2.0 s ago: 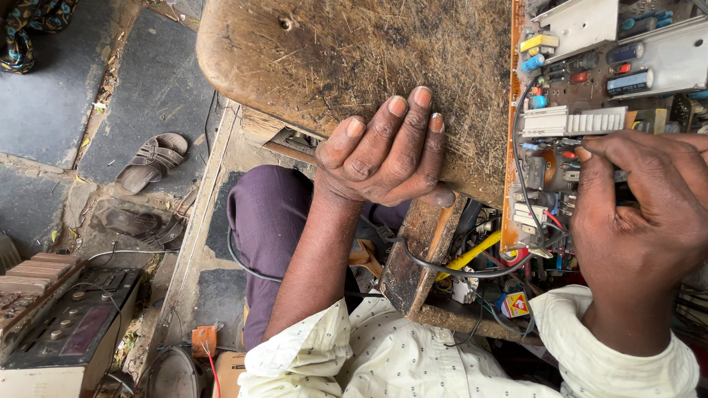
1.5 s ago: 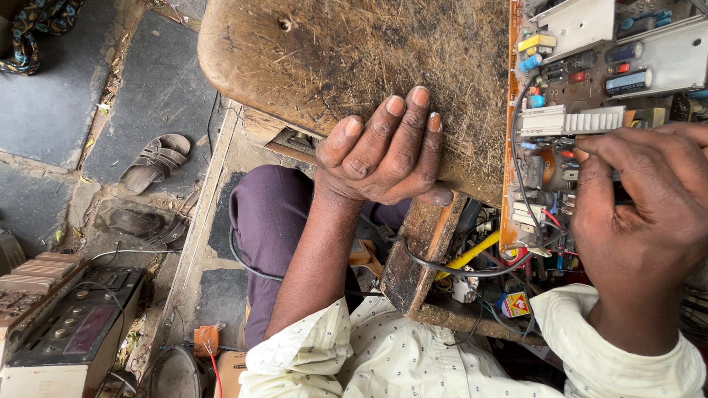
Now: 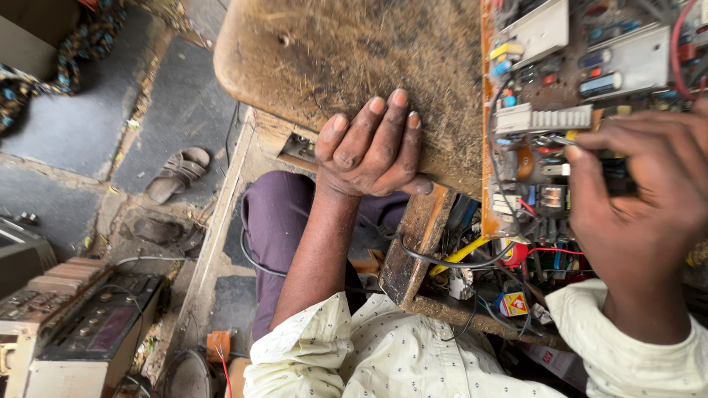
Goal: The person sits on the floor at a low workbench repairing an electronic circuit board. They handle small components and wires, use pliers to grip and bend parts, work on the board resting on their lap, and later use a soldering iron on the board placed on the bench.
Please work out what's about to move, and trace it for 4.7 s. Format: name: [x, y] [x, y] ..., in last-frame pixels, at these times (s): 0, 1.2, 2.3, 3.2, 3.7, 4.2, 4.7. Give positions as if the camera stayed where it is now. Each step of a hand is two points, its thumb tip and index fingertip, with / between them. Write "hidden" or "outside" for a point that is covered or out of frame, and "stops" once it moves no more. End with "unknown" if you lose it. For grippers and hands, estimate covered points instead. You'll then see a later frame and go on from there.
small black transistor with metal legs: [562, 140] [667, 373] [645, 353] [638, 343] [625, 333] [621, 330] [628, 298]
left hand: [428, 190]/[414, 122] outside [653, 390]/[669, 379] [637, 375]/[640, 360] [628, 366]/[626, 353] [624, 364]/[623, 350] [575, 328]/[567, 312]
right hand: [585, 152]/[593, 151] [646, 360]/[671, 360] [611, 337]/[632, 336] [621, 332]/[651, 332] [611, 324]/[628, 321] [607, 320]/[619, 319] [638, 305]/[661, 305]

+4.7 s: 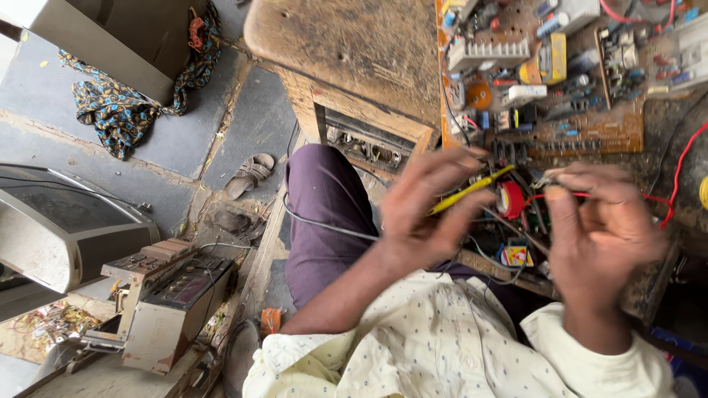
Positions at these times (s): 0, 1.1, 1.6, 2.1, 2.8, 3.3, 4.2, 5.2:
small black transistor with metal legs: [545, 180] [480, 64] stops
left hand: [483, 193]/[463, 168] [385, 118]/[363, 54] [387, 122]/[366, 59] [388, 123]/[367, 61] stops
right hand: [556, 186]/[571, 180] [507, 74]/[490, 64] [495, 67]/[482, 62] [499, 68]/[485, 63] [506, 69]/[494, 65] [510, 84]/[492, 72] [508, 89]/[489, 73] [503, 73]/[491, 66]

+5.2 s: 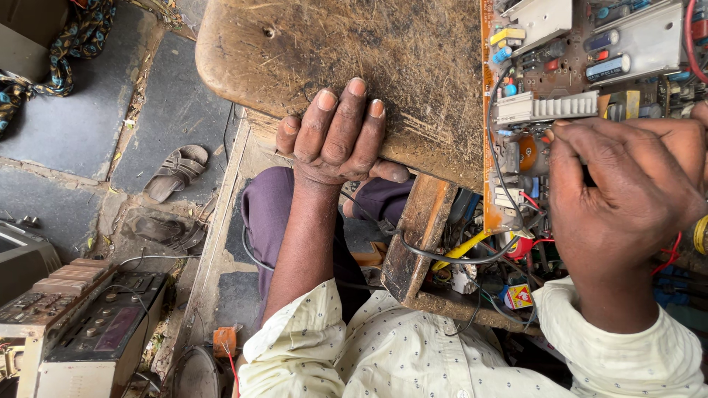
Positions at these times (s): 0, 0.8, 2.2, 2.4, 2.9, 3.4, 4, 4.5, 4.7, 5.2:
small black transistor with metal legs: [547, 128] [546, 126] [612, 340] [637, 369] [626, 358] [611, 350] [603, 343] [608, 341] [606, 341] [602, 339]
left hand: [402, 178]/[382, 105] [411, 178]/[389, 98] [598, 387]/[615, 371] outside/[642, 390] [606, 391]/[649, 381] [593, 375]/[625, 363] [586, 367]/[611, 352] [596, 363]/[620, 350] [598, 365]/[624, 351] [590, 363]/[614, 348]
right hand: [578, 141]/[566, 134] [584, 147]/[569, 134] [635, 348]/[625, 336] [637, 357]/[631, 345] [625, 347]/[619, 335] [616, 339]/[609, 328] [610, 333]/[603, 323] [617, 334]/[611, 326] [613, 330]/[607, 322] [610, 330]/[605, 322]

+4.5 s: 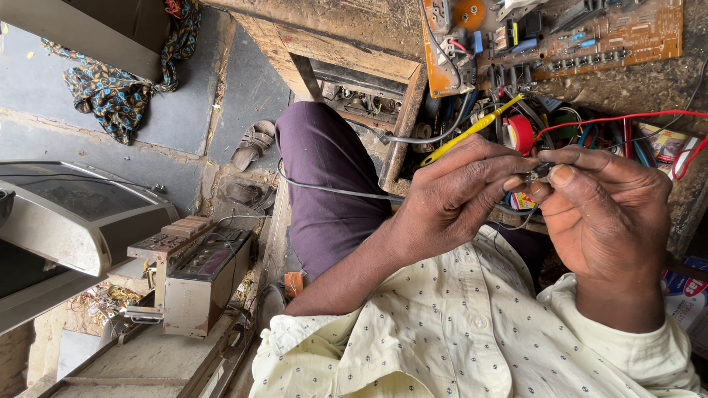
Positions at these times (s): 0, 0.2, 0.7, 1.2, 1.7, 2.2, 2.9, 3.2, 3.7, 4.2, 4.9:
small black transistor with metal legs: [539, 172] [538, 174] [535, 173] [533, 171] [532, 171] [532, 169] [527, 163] [525, 161] [567, 87] outside outside
left hand: [515, 187]/[526, 162] [516, 187]/[529, 162] [512, 190]/[524, 163] [514, 186]/[521, 163] [513, 186]/[519, 162] [511, 179]/[517, 158] [507, 176]/[514, 156] [503, 173]/[511, 154] [337, 31]/outside [322, 44]/outside [318, 43]/outside
right hand: [566, 176]/[555, 166] [564, 175]/[554, 165] [560, 175]/[552, 165] [558, 175]/[551, 165] [556, 174]/[548, 164] [555, 171]/[548, 161] [554, 167]/[543, 156] [548, 165]/[540, 153] [581, 86]/[586, 81] outside outside

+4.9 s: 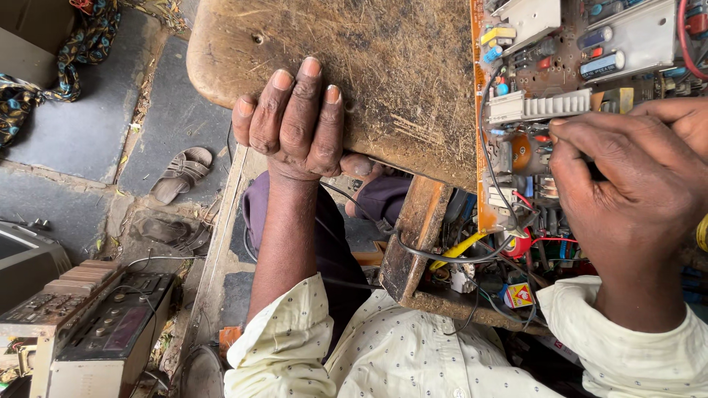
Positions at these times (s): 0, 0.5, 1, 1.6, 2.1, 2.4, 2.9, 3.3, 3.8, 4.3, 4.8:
right hand: [575, 129]/[565, 129] [580, 133]/[562, 130] [577, 133]/[561, 134] [564, 127]/[559, 131] [563, 132]/[563, 130] [561, 129]/[555, 129] [572, 139]/[558, 136] [571, 145]/[558, 132] [570, 150]/[556, 138] [568, 151]/[555, 143] [574, 147]/[561, 136]

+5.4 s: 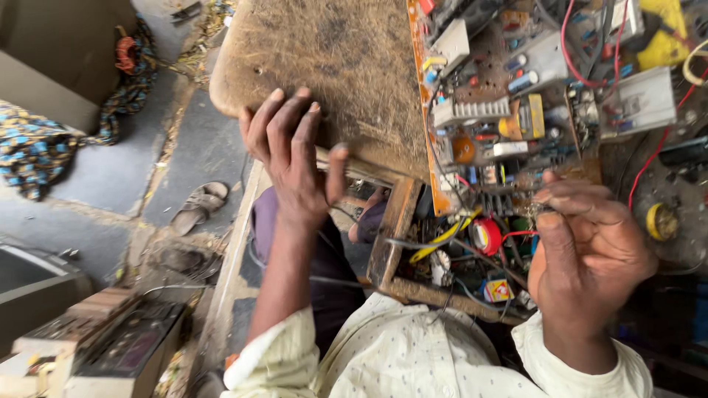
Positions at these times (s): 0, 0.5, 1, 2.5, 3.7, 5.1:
small black transistor with metal legs: [538, 208] [545, 286] [564, 301] [556, 285] [485, 131] [470, 127]
left hand: [348, 152]/[319, 112] [543, 317]/[540, 284] [563, 319]/[561, 303] [551, 303]/[553, 290] [367, 164]/[328, 96] [365, 174]/[330, 110]
right hand: [542, 209]/[561, 204] [550, 277]/[562, 275] [561, 295]/[574, 292] [545, 280]/[558, 277] [518, 149]/[508, 143] [498, 135]/[484, 127]

